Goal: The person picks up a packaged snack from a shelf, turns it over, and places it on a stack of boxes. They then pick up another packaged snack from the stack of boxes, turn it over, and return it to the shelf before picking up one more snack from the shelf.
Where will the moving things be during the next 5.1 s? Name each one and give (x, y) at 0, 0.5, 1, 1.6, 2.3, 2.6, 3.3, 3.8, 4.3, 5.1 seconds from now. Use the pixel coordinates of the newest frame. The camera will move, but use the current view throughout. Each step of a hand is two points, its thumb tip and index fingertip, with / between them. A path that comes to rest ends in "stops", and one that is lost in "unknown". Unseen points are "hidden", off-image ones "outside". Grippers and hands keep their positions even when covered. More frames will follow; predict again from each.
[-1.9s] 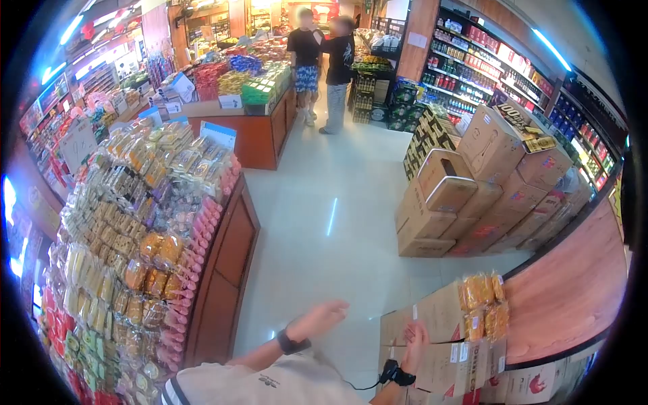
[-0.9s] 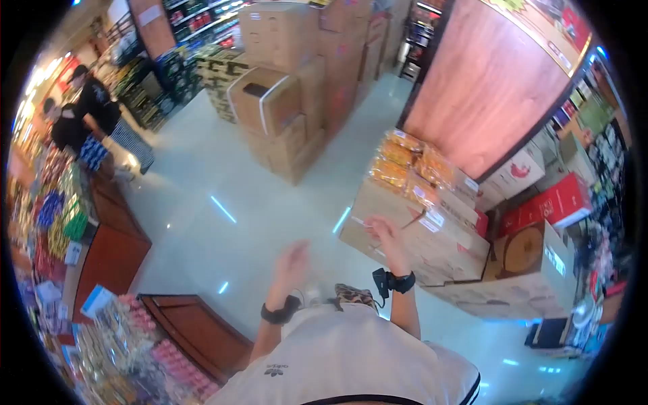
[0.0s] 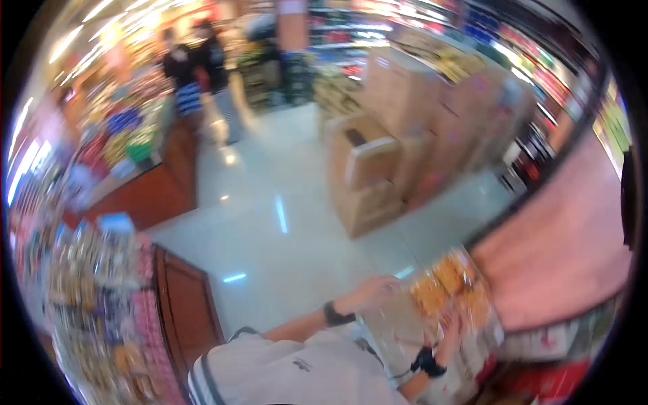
orange pastry in clear wrapper with white label: (463, 266) (463, 266) (462, 265) (464, 249) (368, 319) (303, 383) (200, 404) (154, 338) (133, 357) (123, 384)
left hand: (393, 295)/(398, 285) (450, 250)/(453, 237) (458, 259)/(457, 256) (457, 245)/(463, 236) (363, 324)/(356, 305) (303, 379)/(285, 364) (213, 404)/(198, 393) (174, 347)/(162, 336) (150, 365)/(141, 361) (145, 392)/(139, 393)
right hand: (455, 315)/(456, 308) (471, 275)/(476, 264) (466, 273)/(469, 261) (473, 265)/(474, 255) (384, 329)/(383, 309) (325, 391)/(321, 374) (228, 397)/(220, 382) (179, 343)/(178, 333) (155, 357)/(154, 353) (154, 381)/(153, 378)

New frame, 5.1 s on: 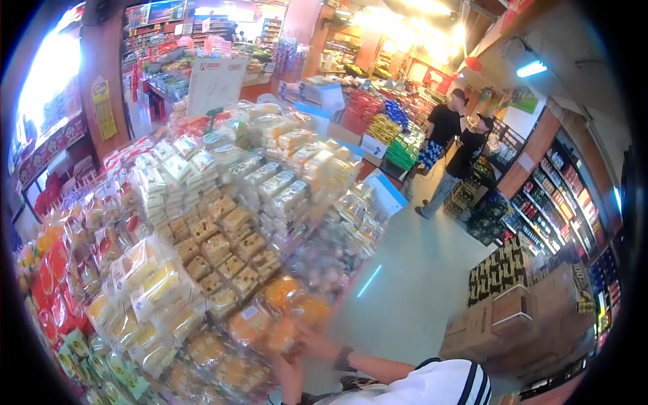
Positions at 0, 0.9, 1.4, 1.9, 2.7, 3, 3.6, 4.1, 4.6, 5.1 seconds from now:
orange pastry in clear wrapper: hidden outside outside outside outside outside outside (515, 378) (460, 383) (421, 356)
left hand: (298, 361)/(269, 349) (437, 364)/(436, 351) (495, 387)/(497, 379) (509, 386)/(512, 380) (521, 398)/(523, 397) outside outside (523, 388)/(527, 376) outside/(468, 397) (425, 377)/(425, 365)
right hand: (298, 348)/(295, 343) (469, 372)/(466, 369) outside outside outside outside outside (521, 388)/(525, 381) (471, 394)/(472, 379) (440, 364)/(435, 350)

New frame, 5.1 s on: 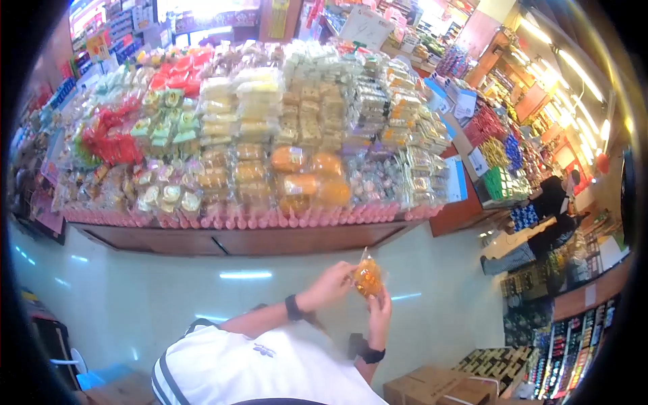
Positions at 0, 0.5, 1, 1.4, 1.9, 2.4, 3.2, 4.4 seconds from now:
orange pastry in clear wrapper: (369, 277) (376, 241) (332, 156) (288, 154) stops
left hand: (350, 280)/(361, 266) (367, 240)/(370, 226) (312, 157)/(309, 148) (281, 156)/(276, 146) (282, 150)/(279, 138) (346, 187)/(348, 180) (405, 342)/(414, 328) (441, 384)/(444, 383)
right hand: (373, 297)/(382, 286) (398, 253)/(395, 249) (351, 170)/(351, 164) (304, 159)/(305, 156) (339, 165)/(343, 162) (396, 236)/(400, 231) outside outside

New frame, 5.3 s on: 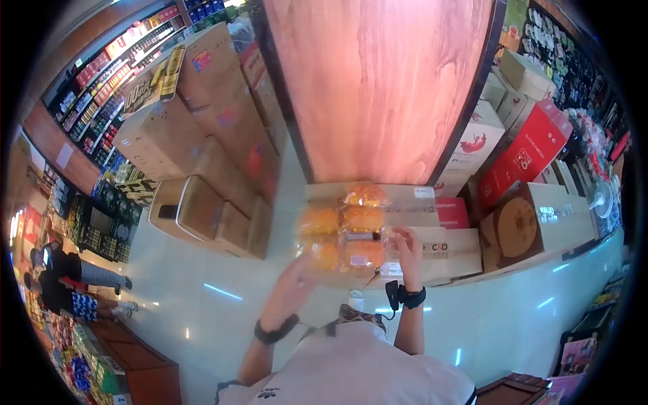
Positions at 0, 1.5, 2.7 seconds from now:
orange pastry in clear wrapper: (364, 195) (232, 328) outside
left hand: (317, 278)/(311, 255) (232, 368)/(223, 355) outside
right hand: (397, 238)/(395, 229) (256, 344)/(246, 325) outside

